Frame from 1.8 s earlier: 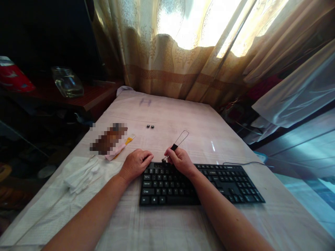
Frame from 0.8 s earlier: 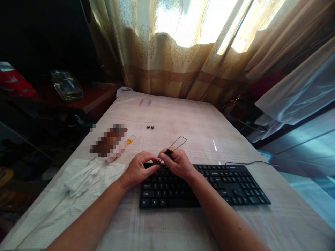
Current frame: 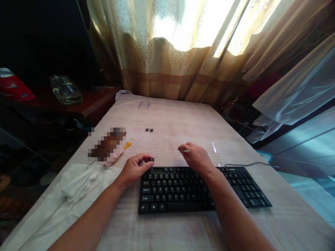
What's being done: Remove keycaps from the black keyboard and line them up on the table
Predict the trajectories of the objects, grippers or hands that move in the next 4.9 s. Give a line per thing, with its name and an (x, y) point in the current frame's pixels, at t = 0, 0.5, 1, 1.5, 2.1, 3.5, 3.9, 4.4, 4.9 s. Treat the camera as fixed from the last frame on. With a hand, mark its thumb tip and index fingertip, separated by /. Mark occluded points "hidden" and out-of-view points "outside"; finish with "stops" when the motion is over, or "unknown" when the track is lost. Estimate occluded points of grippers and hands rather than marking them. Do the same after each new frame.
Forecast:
wire keycap puller with black handle: (187, 152) (190, 166) (192, 165) (192, 165) (192, 165) (192, 165) (192, 165) (191, 165) (198, 150)
black keycap: (152, 160) (152, 160) (156, 163) (156, 150) (156, 130) stops
left hand: (153, 163)/(153, 160) (153, 163)/(153, 160) (156, 167)/(155, 166) (150, 158)/(150, 157) (139, 149)/(143, 154) (139, 150)/(143, 154) (140, 149)/(143, 153) (143, 150)/(144, 154) (143, 152)/(145, 155)
right hand: (182, 152)/(178, 151) (190, 158)/(183, 159) (159, 166)/(154, 164) (158, 151)/(155, 151) (157, 131)/(156, 131) (157, 130)/(156, 129) (174, 136)/(171, 138) (194, 161)/(182, 159) (191, 152)/(186, 149)

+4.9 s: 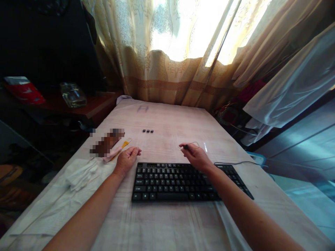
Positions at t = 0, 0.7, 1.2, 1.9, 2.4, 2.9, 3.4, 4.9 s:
wire keycap puller with black handle: (186, 147) (174, 150) (168, 151) (161, 154) (162, 153) (164, 152) (169, 147) (164, 152)
left hand: (139, 148)/(141, 152) (139, 148)/(141, 152) (139, 148)/(141, 152) (139, 148)/(141, 152) (139, 148)/(141, 152) (147, 160)/(147, 163) (146, 160)/(146, 163) (156, 164)/(154, 164)
right hand: (182, 150)/(178, 147) (168, 154)/(167, 155) (163, 156)/(162, 158) (158, 160)/(157, 162) (160, 158)/(160, 161) (160, 158)/(161, 161) (162, 153)/(163, 157) (158, 157)/(157, 160)

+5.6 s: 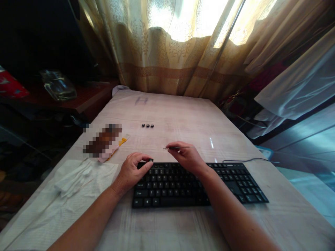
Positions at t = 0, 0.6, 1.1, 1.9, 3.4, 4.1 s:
wire keycap puller with black handle: (174, 149) (181, 164) stops
black keycap: (151, 160) (147, 158) (151, 160) (160, 140) (156, 126) (156, 127)
left hand: (151, 163)/(150, 161) (147, 159)/(146, 158) (150, 164)/(150, 162) (143, 155)/(146, 155) (137, 149)/(141, 153) (137, 151)/(141, 154)
right hand: (169, 151)/(166, 150) (185, 157)/(174, 157) (157, 165)/(152, 159) (164, 143)/(160, 142) (158, 127)/(156, 126) (174, 137)/(170, 136)

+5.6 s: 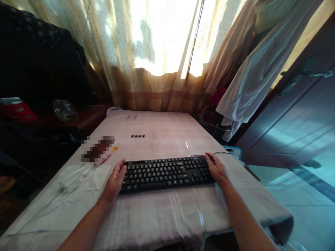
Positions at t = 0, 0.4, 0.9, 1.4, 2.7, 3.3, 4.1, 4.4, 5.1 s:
wire keycap puller with black handle: (204, 155) (204, 155) (176, 143) (147, 144) (143, 153) (145, 150) (141, 150) (135, 152) (137, 150)
black keyboard: (169, 174) (161, 176) stops
left hand: (124, 166)/(125, 160) (118, 170)/(118, 162) (123, 146)/(125, 146) (123, 143)/(129, 142) stops
right hand: (205, 157)/(204, 154) (199, 158)/(198, 156) (174, 141)/(175, 144) (146, 153)/(148, 152) (143, 160)/(141, 158) (146, 158)/(144, 156) (142, 158)/(140, 158) (139, 159)/(137, 162) (140, 159)/(137, 161)

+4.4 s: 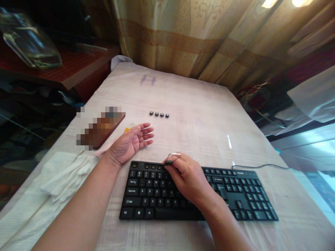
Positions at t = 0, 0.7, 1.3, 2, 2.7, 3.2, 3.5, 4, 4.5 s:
wire keycap puller with black handle: (170, 162) (174, 159) (175, 161) (176, 161) (177, 158) (192, 148) (191, 149) (195, 150) (182, 157)
black keycap: (167, 167) (167, 167) (167, 167) (167, 167) (166, 167) (174, 160) (173, 157) (169, 156) (165, 146)
left hand: (142, 126)/(149, 126) (143, 128)/(149, 126) (143, 128)/(149, 127) (142, 128)/(150, 127) (142, 129)/(150, 127) (151, 135)/(154, 133) (174, 162)/(172, 158) (176, 163)/(174, 163) (169, 151)/(166, 147)
right hand: (167, 165)/(163, 167) (169, 164)/(165, 166) (168, 165)/(165, 168) (168, 165)/(164, 167) (169, 163)/(166, 166) (182, 150)/(176, 154) (182, 152)/(176, 155) (185, 150)/(178, 150) (185, 152)/(178, 151)

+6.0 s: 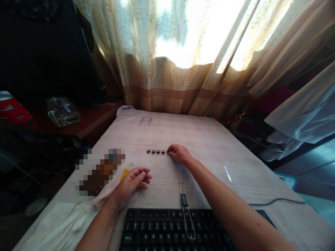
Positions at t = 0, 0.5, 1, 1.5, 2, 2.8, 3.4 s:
wire keycap puller with black handle: (184, 200) (184, 200) (184, 200) (184, 200) (184, 200) (185, 200) (207, 192)
right hand: (170, 153)/(168, 152) (170, 153)/(168, 152) (169, 154)/(168, 152) (169, 153)/(168, 153) (170, 153)/(168, 150) (188, 195)/(180, 196) (195, 193)/(192, 188)

